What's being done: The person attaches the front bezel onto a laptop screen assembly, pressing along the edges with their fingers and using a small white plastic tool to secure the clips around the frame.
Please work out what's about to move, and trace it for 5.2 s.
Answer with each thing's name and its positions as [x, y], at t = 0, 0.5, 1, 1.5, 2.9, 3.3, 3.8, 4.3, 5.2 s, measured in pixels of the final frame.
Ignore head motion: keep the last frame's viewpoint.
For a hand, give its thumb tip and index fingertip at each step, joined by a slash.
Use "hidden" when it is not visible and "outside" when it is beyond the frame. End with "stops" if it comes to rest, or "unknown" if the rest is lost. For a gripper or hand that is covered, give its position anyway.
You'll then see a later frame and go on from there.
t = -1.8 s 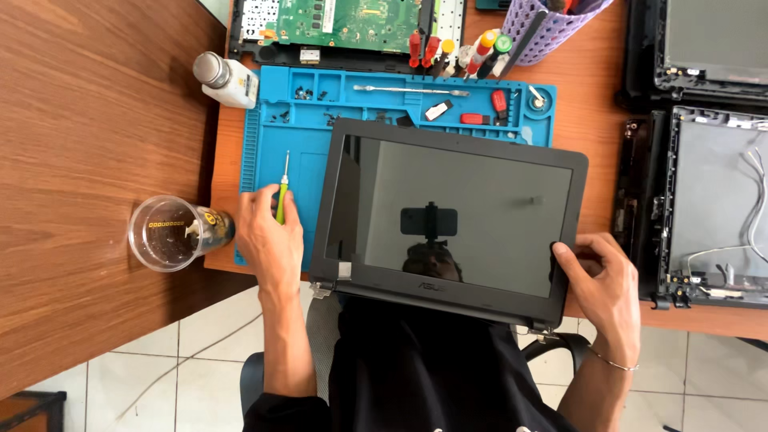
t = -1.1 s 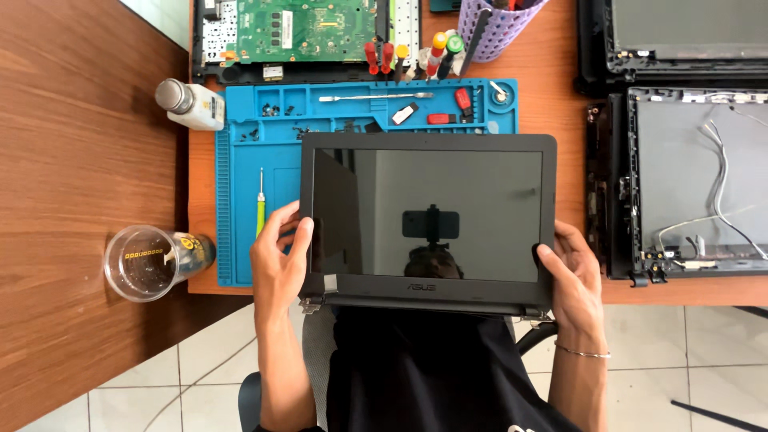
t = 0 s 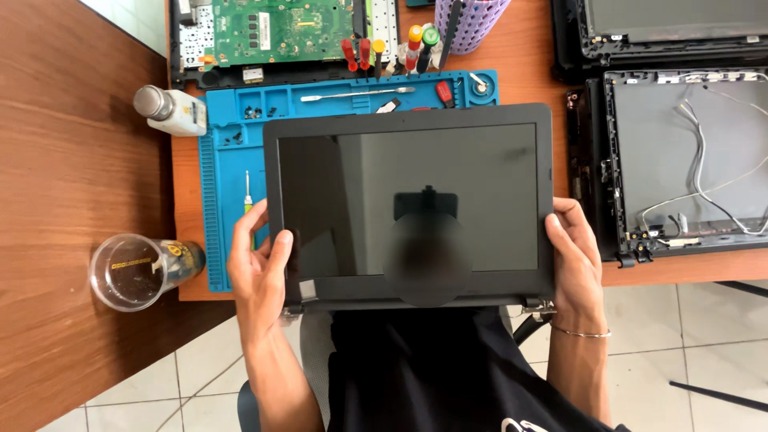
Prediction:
black ASUS laptop screen assembly: [410, 206] [347, 195] [180, 25] outside outside outside outside outside outside
left hand: [286, 235]/[268, 203] [202, 246]/[173, 212] outside outside outside outside outside outside outside
right hand: [552, 216]/[544, 203] [501, 194]/[496, 174] [406, 33]/[400, 10] outside outside outside outside outside outside

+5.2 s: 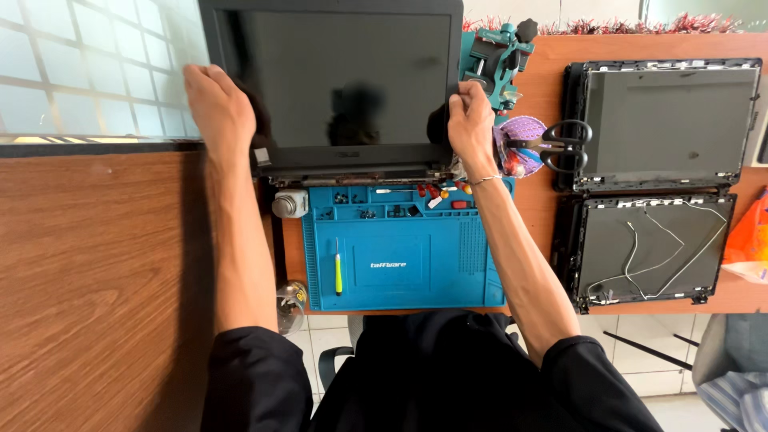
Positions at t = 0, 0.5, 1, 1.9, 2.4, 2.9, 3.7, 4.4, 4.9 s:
black ASUS laptop screen assembly: [342, 82] [322, 109] [377, 271] [446, 278] [451, 284] [450, 289] [449, 288] [453, 285] [452, 282]
left hand: [210, 64]/[217, 77] [172, 96]/[151, 88] [265, 271]/[240, 262] [368, 280]/[359, 265] [382, 281]/[372, 268] [380, 283]/[371, 274] [373, 280]/[369, 270] [372, 282]/[372, 275] [374, 284]/[373, 275]
right hand: [454, 91]/[454, 85] [459, 126]/[456, 102] [494, 272]/[494, 258] [521, 280]/[530, 262] [522, 280]/[531, 273] [517, 289]/[528, 278] [515, 282]/[527, 271] [521, 281]/[532, 266] [519, 284]/[534, 265]

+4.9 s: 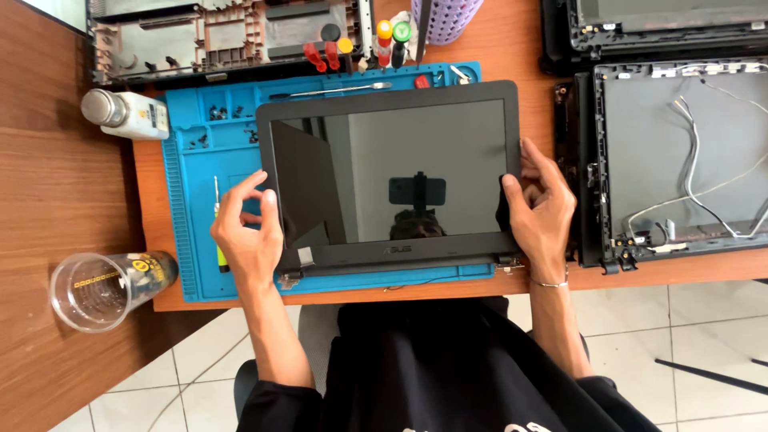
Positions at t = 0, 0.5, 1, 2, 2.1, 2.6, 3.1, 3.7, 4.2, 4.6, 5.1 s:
left hand: [268, 192]/[262, 173] [271, 214]/[267, 201] [383, 269]/[384, 232] [391, 274]/[387, 242] [391, 274]/[387, 242] [390, 275]/[379, 235] [390, 271]/[378, 235] [393, 276]/[378, 238] [389, 280]/[378, 241] [395, 278]/[381, 240] [389, 273]/[377, 236]
right hand: [505, 174]/[525, 132] [501, 190]/[515, 157] [433, 270]/[429, 229] [431, 271]/[435, 236] [429, 273]/[429, 238] [403, 275]/[408, 239] [403, 272]/[406, 236] [403, 275]/[404, 238] [408, 277]/[404, 241] [438, 275]/[435, 237] [434, 275]/[431, 239]

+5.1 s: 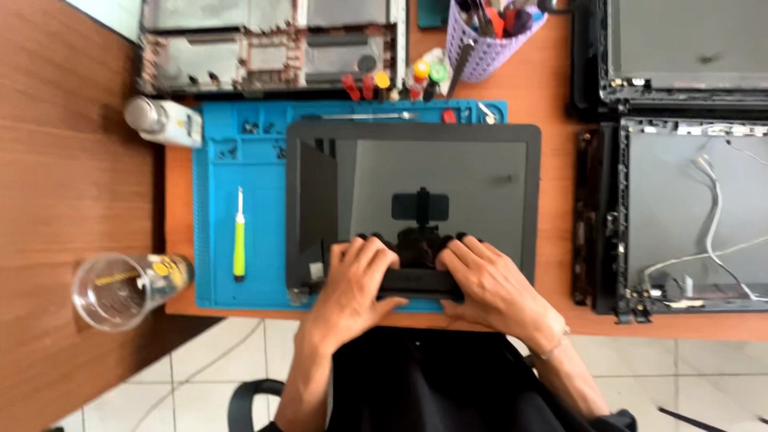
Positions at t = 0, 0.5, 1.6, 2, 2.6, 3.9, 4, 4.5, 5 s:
left hand: [401, 299]/[394, 262] [399, 294]/[390, 255] [422, 293]/[410, 255] [395, 291]/[386, 254] [388, 296]/[368, 255] [347, 290]/[339, 255] stops
right hand: [446, 307]/[447, 271] [438, 290]/[437, 258] [447, 297]/[445, 259] [442, 298]/[444, 262] [404, 298]/[404, 261] [379, 293]/[381, 259] [381, 293]/[383, 257] [374, 294]/[378, 261] [376, 294]/[376, 261]

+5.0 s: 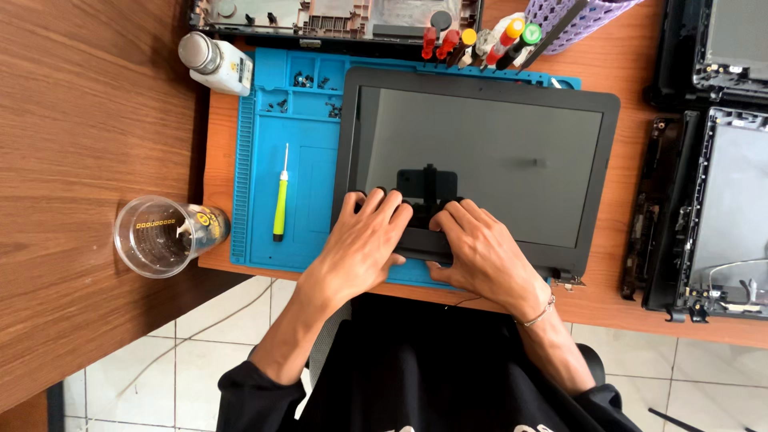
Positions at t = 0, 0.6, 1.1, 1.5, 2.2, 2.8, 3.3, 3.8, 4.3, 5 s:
left hand: [398, 257]/[398, 219] [403, 262]/[404, 222] [404, 262]/[405, 218] [403, 261]/[407, 221] [410, 263]/[406, 227] [392, 260]/[389, 220] [394, 261]/[392, 222] [386, 259]/[383, 221] [382, 262]/[374, 224] [370, 263]/[366, 221]
right hand: [432, 265]/[438, 230] [433, 265]/[441, 230] [430, 264]/[438, 228] [431, 262]/[438, 230] [428, 268]/[433, 230] [427, 265]/[436, 231] [417, 262]/[422, 229] [402, 262]/[409, 227] [396, 265]/[402, 228] [392, 263]/[400, 228]

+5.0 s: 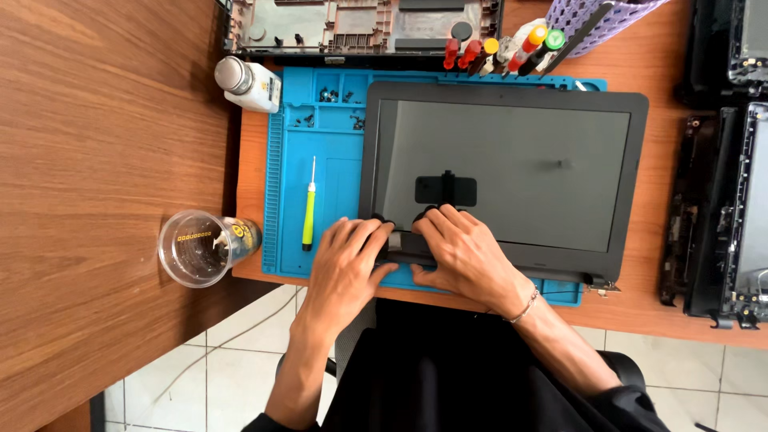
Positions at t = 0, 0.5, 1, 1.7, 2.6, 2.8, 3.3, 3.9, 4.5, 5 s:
black ASUS laptop screen assembly: [502, 181] [497, 183] [495, 179] [494, 171] [495, 176] [497, 176] [498, 173] [495, 171] [493, 168] [503, 167]
left hand: [394, 266]/[389, 225] [392, 262]/[386, 225] [394, 261]/[394, 220] [411, 267]/[415, 218] [501, 272]/[499, 233] [510, 275]/[504, 235] [552, 277]/[553, 234] [581, 282]/[586, 236] [586, 276]/[591, 238] [587, 276]/[598, 235]
right hand: [415, 266]/[423, 231] [413, 269]/[420, 233] [419, 270]/[423, 230] [494, 276]/[489, 230] [555, 286]/[570, 245] [554, 284]/[572, 245] [651, 258]/[651, 224] [637, 261]/[641, 225] [634, 262]/[639, 225] [652, 259]/[650, 228]

